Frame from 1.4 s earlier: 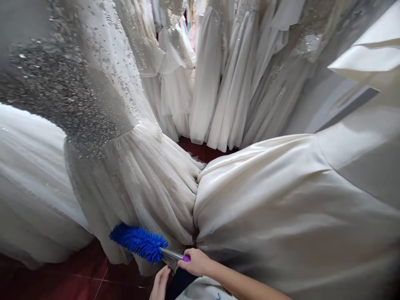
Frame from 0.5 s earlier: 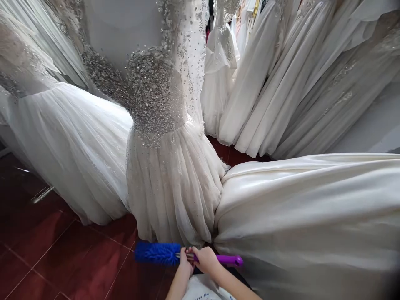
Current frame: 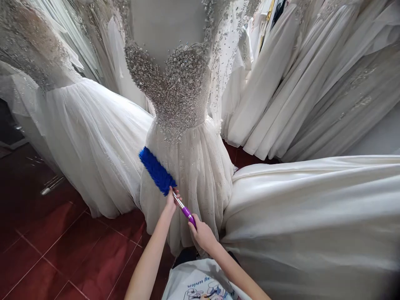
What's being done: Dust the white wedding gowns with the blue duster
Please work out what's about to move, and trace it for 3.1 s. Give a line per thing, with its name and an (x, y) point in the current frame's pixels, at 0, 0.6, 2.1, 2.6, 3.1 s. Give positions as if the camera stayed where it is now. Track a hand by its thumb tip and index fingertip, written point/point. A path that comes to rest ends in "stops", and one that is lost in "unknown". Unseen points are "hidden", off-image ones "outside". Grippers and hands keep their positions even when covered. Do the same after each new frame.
blue duster with purple handle: (170, 188) (167, 264) (278, 235) (270, 287) outside
left hand: (171, 187)/(174, 191) (173, 255)/(174, 260) (282, 240)/(282, 249) (277, 298)/outside outside
right hand: (192, 224)/(191, 218) (206, 274)/(205, 271) (277, 290)/(270, 287) outside outside

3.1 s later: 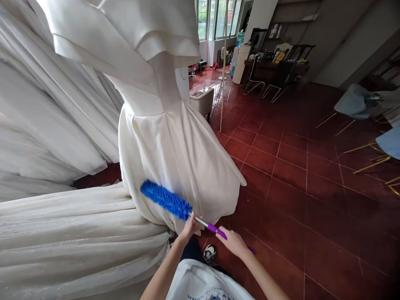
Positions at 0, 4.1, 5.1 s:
blue duster with purple handle: (187, 212) (241, 169) (238, 147)
left hand: (195, 211)/(199, 218) (237, 168)/(240, 166) (236, 144)/(236, 144)
right hand: (218, 234)/(217, 231) (251, 151)/(251, 152) (244, 132)/(241, 135)

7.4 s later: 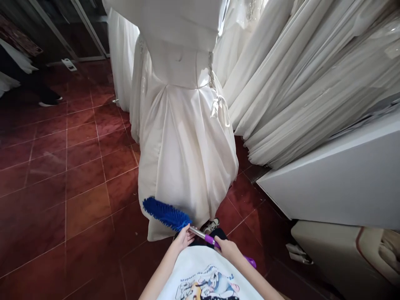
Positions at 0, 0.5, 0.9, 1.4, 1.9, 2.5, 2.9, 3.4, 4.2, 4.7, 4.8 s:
blue duster with purple handle: (186, 224) (197, 188) (216, 199) (209, 201) (232, 195) (285, 172) (251, 158) (261, 164) (244, 140) (262, 120) (260, 116)
left hand: (191, 223)/(194, 226) (204, 185)/(207, 186) (220, 195)/(222, 195) (218, 194)/(220, 200) (238, 189)/(240, 190) (301, 171)/(303, 174) (261, 158)/(258, 162) (270, 168)/(265, 168) (248, 147)/(245, 148) (268, 127)/(265, 130) (267, 123)/(264, 126)
right hand: (217, 246)/(215, 241) (239, 207)/(236, 199) (251, 210)/(246, 207) (248, 206)/(243, 199) (268, 199)/(262, 195) (304, 191)/(300, 191) (271, 184)/(269, 188) (279, 183)/(276, 191) (257, 154)/(256, 164) (275, 139)/(273, 147) (275, 135)/(273, 143)

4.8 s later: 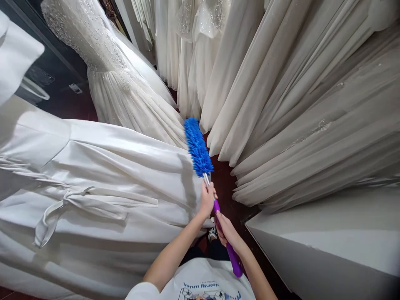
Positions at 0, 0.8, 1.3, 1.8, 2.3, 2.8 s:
blue duster with purple handle: (204, 171) (208, 184) (161, 168) (198, 209) (151, 238) (196, 278)
right hand: (216, 211)/(215, 223) (218, 205)/(220, 216) (189, 200)/(190, 207) (197, 246)/(191, 254) outside outside

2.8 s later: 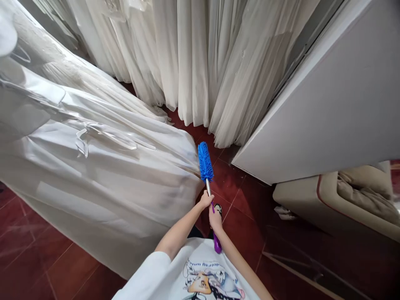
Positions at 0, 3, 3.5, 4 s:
blue duster with purple handle: (207, 177) (100, 262) (58, 255) (36, 293)
left hand: (215, 195)/(211, 192) outside/(88, 295) (44, 268)/(59, 265) outside
right hand: (210, 203)/(205, 208) outside (12, 285)/(18, 276) (31, 295)/(23, 299)

